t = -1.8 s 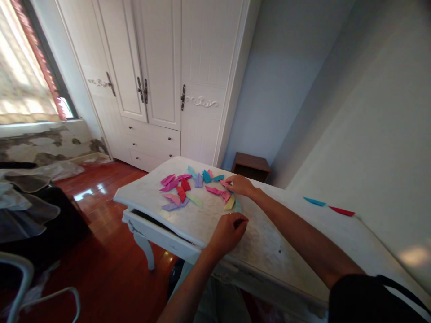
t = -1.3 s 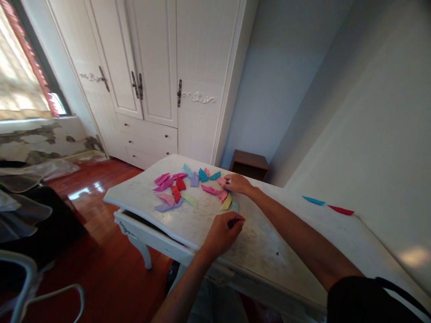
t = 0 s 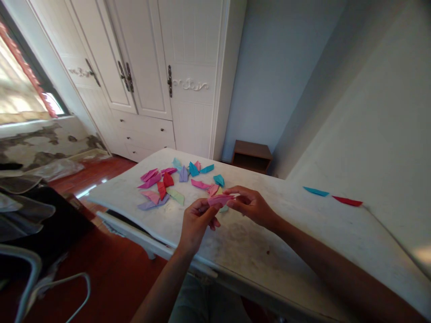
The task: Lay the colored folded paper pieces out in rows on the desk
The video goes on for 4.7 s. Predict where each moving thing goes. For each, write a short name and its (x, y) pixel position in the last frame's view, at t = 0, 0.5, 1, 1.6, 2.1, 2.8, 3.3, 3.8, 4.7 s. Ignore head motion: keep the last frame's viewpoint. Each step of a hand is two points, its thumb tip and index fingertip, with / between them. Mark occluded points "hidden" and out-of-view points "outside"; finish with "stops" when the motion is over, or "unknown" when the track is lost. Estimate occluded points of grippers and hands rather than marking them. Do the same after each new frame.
pink folded paper crane: (220, 200) (223, 203) (295, 181) (364, 214) (340, 208) (398, 265) stops
pale green paper boat: (176, 195) (176, 195) (176, 195) (176, 195) (176, 195) (176, 195) (176, 195) (176, 195) (184, 199)
left hand: (222, 205)/(217, 205) (223, 206)/(221, 211) (235, 212)/(228, 213) (273, 239)/(268, 240) (271, 241)/(267, 242) (275, 244)/(269, 242) (272, 242)/(269, 243) (223, 213)/(224, 213) (177, 200)/(179, 200)
right hand: (227, 204)/(222, 195) (227, 201)/(224, 200) (298, 178)/(295, 171) (361, 207)/(361, 209) (339, 203)/(332, 202) (410, 260)/(397, 253) (287, 230)/(281, 228) (249, 221)/(244, 222) (250, 230)/(245, 230)

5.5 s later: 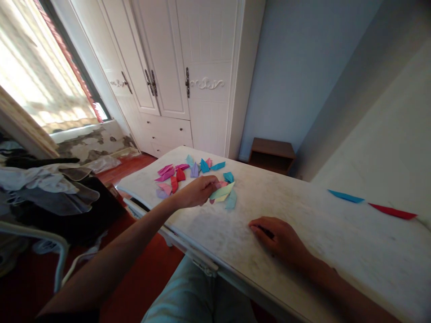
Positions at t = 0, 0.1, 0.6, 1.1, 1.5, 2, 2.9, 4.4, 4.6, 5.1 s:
pale green paper boat: (222, 191) (229, 192) (282, 174) (315, 186) (315, 185) (318, 185) (312, 184) stops
light blue paper boat: (230, 201) (230, 201) (230, 201) (230, 201) (230, 201) (230, 201) (230, 201) (230, 201) (227, 200) (242, 196)
left hand: (222, 185)/(216, 194) (228, 186)/(223, 196) (282, 179)/(284, 172) (307, 181)/(309, 184) (312, 181)/(308, 179) (315, 185)/(312, 183) (270, 188)/(269, 189) (203, 199)/(206, 202) stops
right hand: (254, 228)/(250, 228) (254, 228)/(249, 228) (252, 227)/(249, 227) (251, 228)/(248, 226) (250, 229)/(249, 228) (250, 228)/(248, 226) (254, 228)/(248, 226) (218, 211)/(227, 187) (218, 209)/(226, 185) (237, 199)/(239, 196)

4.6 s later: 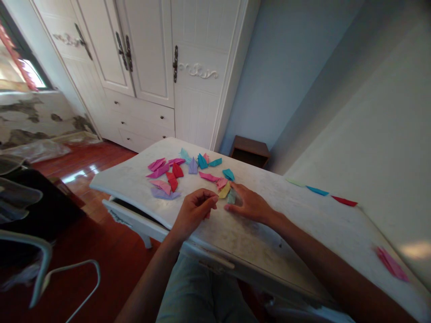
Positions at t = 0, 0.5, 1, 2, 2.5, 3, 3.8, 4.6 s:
light blue paper boat: (231, 197) (248, 193) (277, 196) (340, 206) (332, 205) (338, 206) (347, 207) (347, 207)
left hand: (219, 197)/(217, 200) (218, 197)/(216, 199) (225, 202)/(219, 203) (293, 243)/(292, 243) (294, 244)/(289, 243) (295, 243)/(288, 243) (293, 240)/(293, 246) (223, 196)/(217, 196)
right hand: (225, 207)/(228, 182) (245, 196)/(244, 193) (289, 198)/(281, 190) (367, 211)/(363, 205) (329, 205)/(336, 209) (329, 202)/(339, 203) (270, 203)/(265, 204) (276, 206)/(270, 211)

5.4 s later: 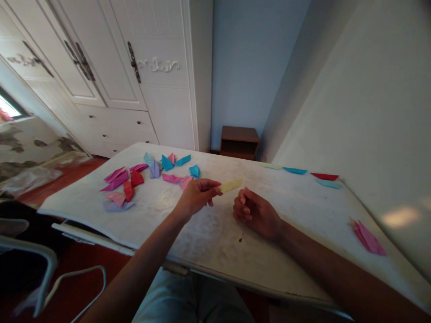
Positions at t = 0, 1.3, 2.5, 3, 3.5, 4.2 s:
yellow paper boat: (230, 186) (300, 176) (297, 178) stops
left hand: (221, 190)/(221, 187) (298, 182)/(292, 172) (229, 199)/(226, 204) (211, 216)/(207, 216) (210, 219)/(207, 220) (201, 206)/(202, 215)
right hand: (244, 189)/(245, 204) (233, 232)/(232, 239) (233, 218)/(221, 212) (225, 228)/(209, 225) (228, 230)/(211, 226) (226, 228)/(208, 220)

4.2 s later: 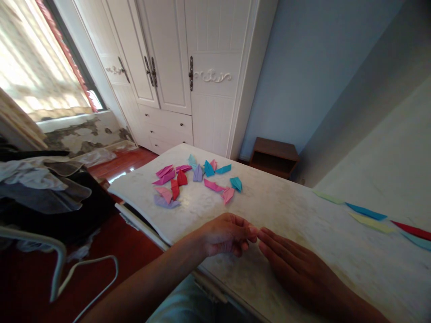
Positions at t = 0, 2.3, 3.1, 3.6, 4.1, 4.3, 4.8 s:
bright blue paper boat: (224, 169) (224, 169) (224, 169) (221, 168) (248, 170) (274, 175) (322, 205)
right hand: (278, 262)/(259, 247) (274, 275)/(252, 256) (238, 180)/(226, 173) (226, 171)/(224, 167) (256, 172)/(254, 170) (282, 179)/(281, 176) (328, 202)/(329, 204)

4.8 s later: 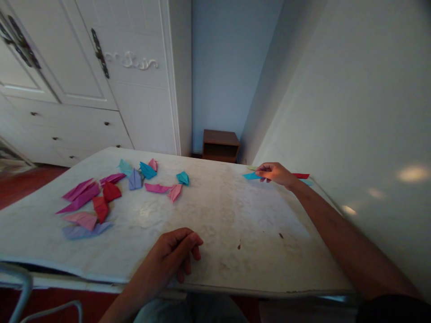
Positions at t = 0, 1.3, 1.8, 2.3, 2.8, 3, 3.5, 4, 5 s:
left hand: (201, 235)/(200, 248) (211, 242)/(204, 251) (207, 238)/(199, 249) (202, 231)/(196, 243) (199, 229)/(196, 253) (199, 221)/(197, 234) (167, 222)/(167, 226) (171, 220)/(164, 221) (89, 179)/(82, 191)
right hand: (255, 174)/(256, 174) (248, 186)/(251, 184) (241, 187)/(247, 176) (239, 193)/(243, 177) (235, 198)/(234, 180) (234, 200)/(230, 186) (234, 204)/(228, 193) (232, 210)/(224, 203) (232, 211)/(224, 203)

